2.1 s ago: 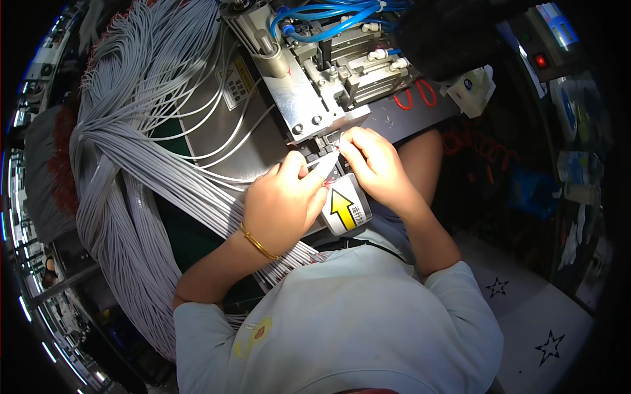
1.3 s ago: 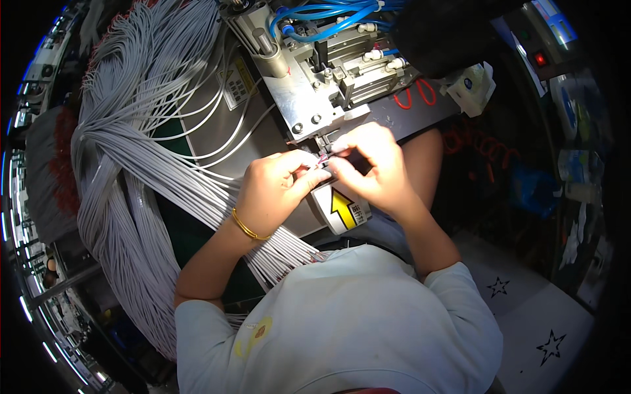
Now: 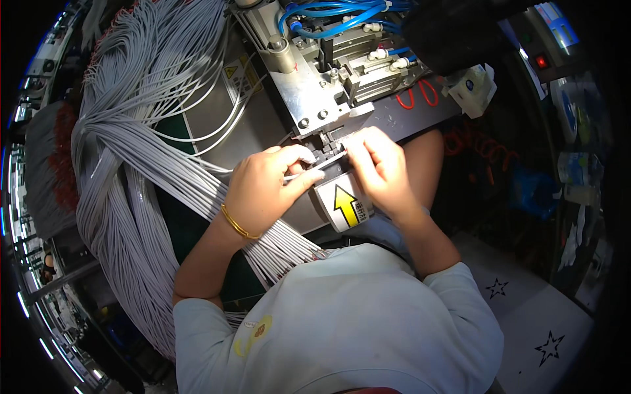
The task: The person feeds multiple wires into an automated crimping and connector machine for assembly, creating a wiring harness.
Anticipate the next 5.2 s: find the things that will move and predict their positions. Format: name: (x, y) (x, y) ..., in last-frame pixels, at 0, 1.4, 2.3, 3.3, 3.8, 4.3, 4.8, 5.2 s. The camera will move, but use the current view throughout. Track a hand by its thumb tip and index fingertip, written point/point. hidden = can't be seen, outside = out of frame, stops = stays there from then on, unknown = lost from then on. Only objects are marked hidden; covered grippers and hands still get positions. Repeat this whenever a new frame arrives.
grey cable: (221, 170) (224, 138) hidden hidden hidden hidden hidden hidden
grey cable: hidden (228, 170) (221, 185) (224, 179) (235, 186) (240, 175) hidden hidden
grey cable: hidden hidden hidden hidden hidden (246, 197) (226, 176) (223, 177)
left hand: (314, 172)/(308, 166) (321, 174)/(318, 170) (320, 179)/(319, 172) (306, 174)/(300, 165) (332, 182)/(332, 162) (331, 240)/(320, 234) (327, 175)/(323, 167) (319, 174)/(320, 179)
right hand: (349, 147)/(348, 149) (338, 161)/(340, 154) (334, 174)/(338, 167) (344, 143)/(347, 145) (345, 143)/(348, 142) (357, 134)/(360, 138) (334, 163)/(336, 156) (336, 169)/(335, 161)

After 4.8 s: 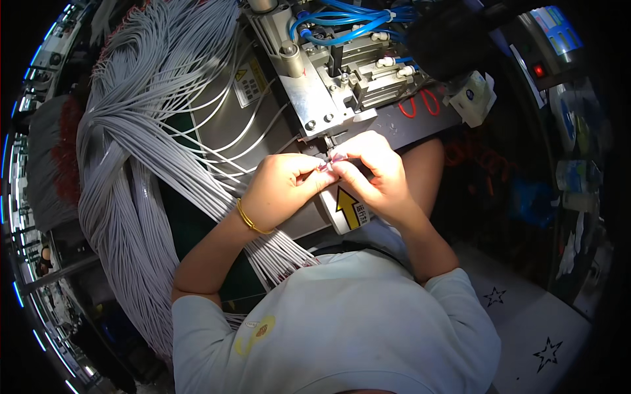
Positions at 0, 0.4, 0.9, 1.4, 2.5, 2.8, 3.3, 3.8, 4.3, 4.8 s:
grey cable: (232, 174) (230, 175) (228, 175) (228, 176) (224, 169) (226, 168) (227, 164) (230, 144) hidden hidden
left hand: (330, 177)/(326, 170) (323, 176)/(323, 181) (323, 178)/(327, 185) (323, 181)/(322, 178) (306, 173)/(297, 171) (306, 172)/(296, 172) (301, 168)/(296, 167) (316, 174)/(313, 171) (320, 177)/(311, 176) (324, 177)/(323, 174)
right hand: (337, 166)/(340, 159) (339, 171)/(338, 164) (337, 173)/(337, 169) (338, 176)/(341, 171) (346, 143)/(349, 149) (347, 145)/(351, 149) (349, 149)/(353, 151) (342, 155)/(349, 152) (328, 174)/(332, 167) (343, 160)/(342, 159)

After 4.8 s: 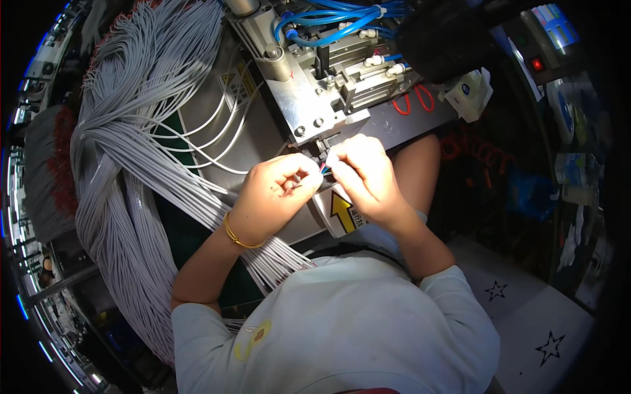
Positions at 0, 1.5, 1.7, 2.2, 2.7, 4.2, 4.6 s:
grey cable: (227, 168) (230, 145) stops
grey cable: hidden (216, 180) (219, 179) (220, 194) (218, 193) (215, 188) (232, 187)
left hand: (319, 182)/(317, 178) (316, 176)/(308, 164) (316, 180)/(314, 169) (313, 179)/(300, 179) (319, 183)/(318, 180) (300, 176)/(298, 169) (322, 190)/(324, 170)
right hand: (337, 164)/(336, 162) (342, 153)/(346, 153) (330, 169)/(330, 161) (325, 177)/(326, 168) (328, 178)/(326, 173) (342, 151)/(347, 154) (343, 152)/(345, 155)

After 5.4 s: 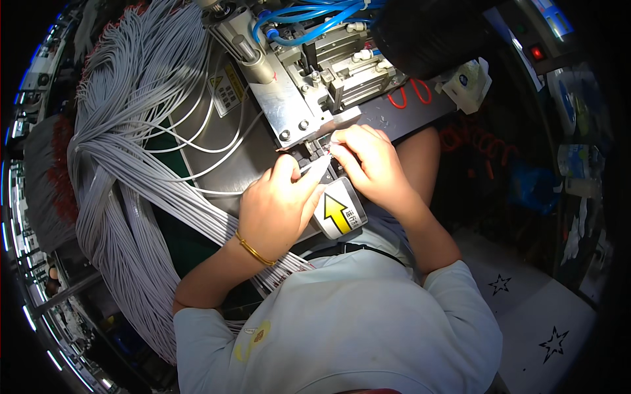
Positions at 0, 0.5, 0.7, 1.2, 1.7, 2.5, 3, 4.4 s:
grey cable: hidden hidden hidden (212, 200) (214, 204) (213, 194) (224, 192) (219, 187)
left hand: (317, 194)/(320, 173) (315, 194)/(312, 182) (310, 260)/(303, 251) (312, 178)/(307, 175) (313, 182)/(304, 182) (299, 174)/(290, 176) (316, 193)/(316, 178) (316, 180)/(314, 171)
right hand: (336, 147)/(341, 145) (334, 148)/(338, 151) (349, 138)/(351, 141) (323, 166)/(322, 159) (323, 173)/(322, 168) (335, 149)/(340, 152) (334, 147)/(340, 150) (333, 156)/(337, 152)

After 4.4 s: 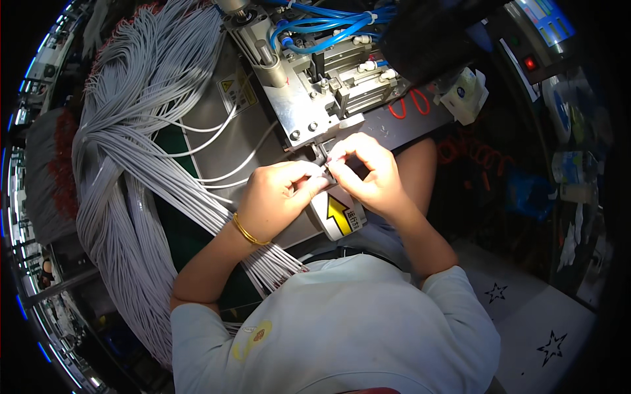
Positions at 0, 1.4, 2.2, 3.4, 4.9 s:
left hand: (319, 183)/(317, 174) (318, 186)/(315, 186) (300, 178)/(295, 176) (325, 221)/(325, 205) (315, 176)/(317, 179)
right hand: (336, 160)/(340, 156) (330, 171)/(329, 170) (335, 151)/(339, 158) (338, 151)/(340, 155) (336, 159)/(333, 168)

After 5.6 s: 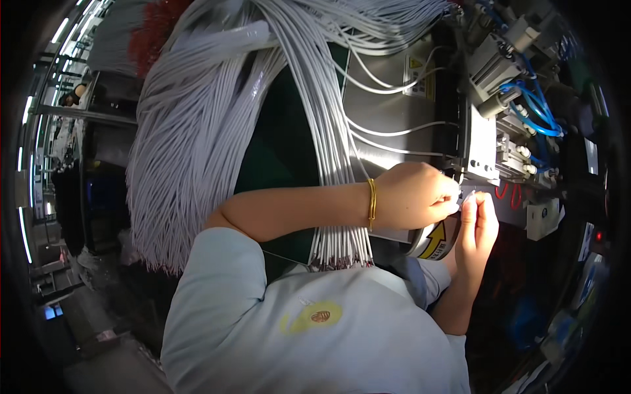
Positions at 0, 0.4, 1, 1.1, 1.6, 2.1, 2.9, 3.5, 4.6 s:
bundle of grey cables: (323, 113) (323, 113) (323, 113) (323, 113) (323, 113) (323, 113) (323, 113) (323, 113) (305, 140)
grey cable: (363, 167) (352, 157) (336, 140) (335, 148) (335, 151) (336, 150) (337, 151) (338, 151) (367, 151)
left hand: (441, 209)/(433, 206) (446, 197)/(441, 206) (421, 193)/(419, 187) (415, 188)/(411, 183) (414, 186)/(413, 181) (415, 188)/(414, 183) (416, 188)/(413, 183) (414, 188)/(413, 183) (308, 113)/(312, 110)
right hand: (459, 202)/(458, 202) (456, 193)/(451, 196) (455, 188)/(449, 196) (451, 186)/(446, 194) (451, 186)/(446, 192) (453, 187)/(451, 187) (452, 184)/(450, 185) (451, 190)/(451, 192) (349, 247)/(342, 231)

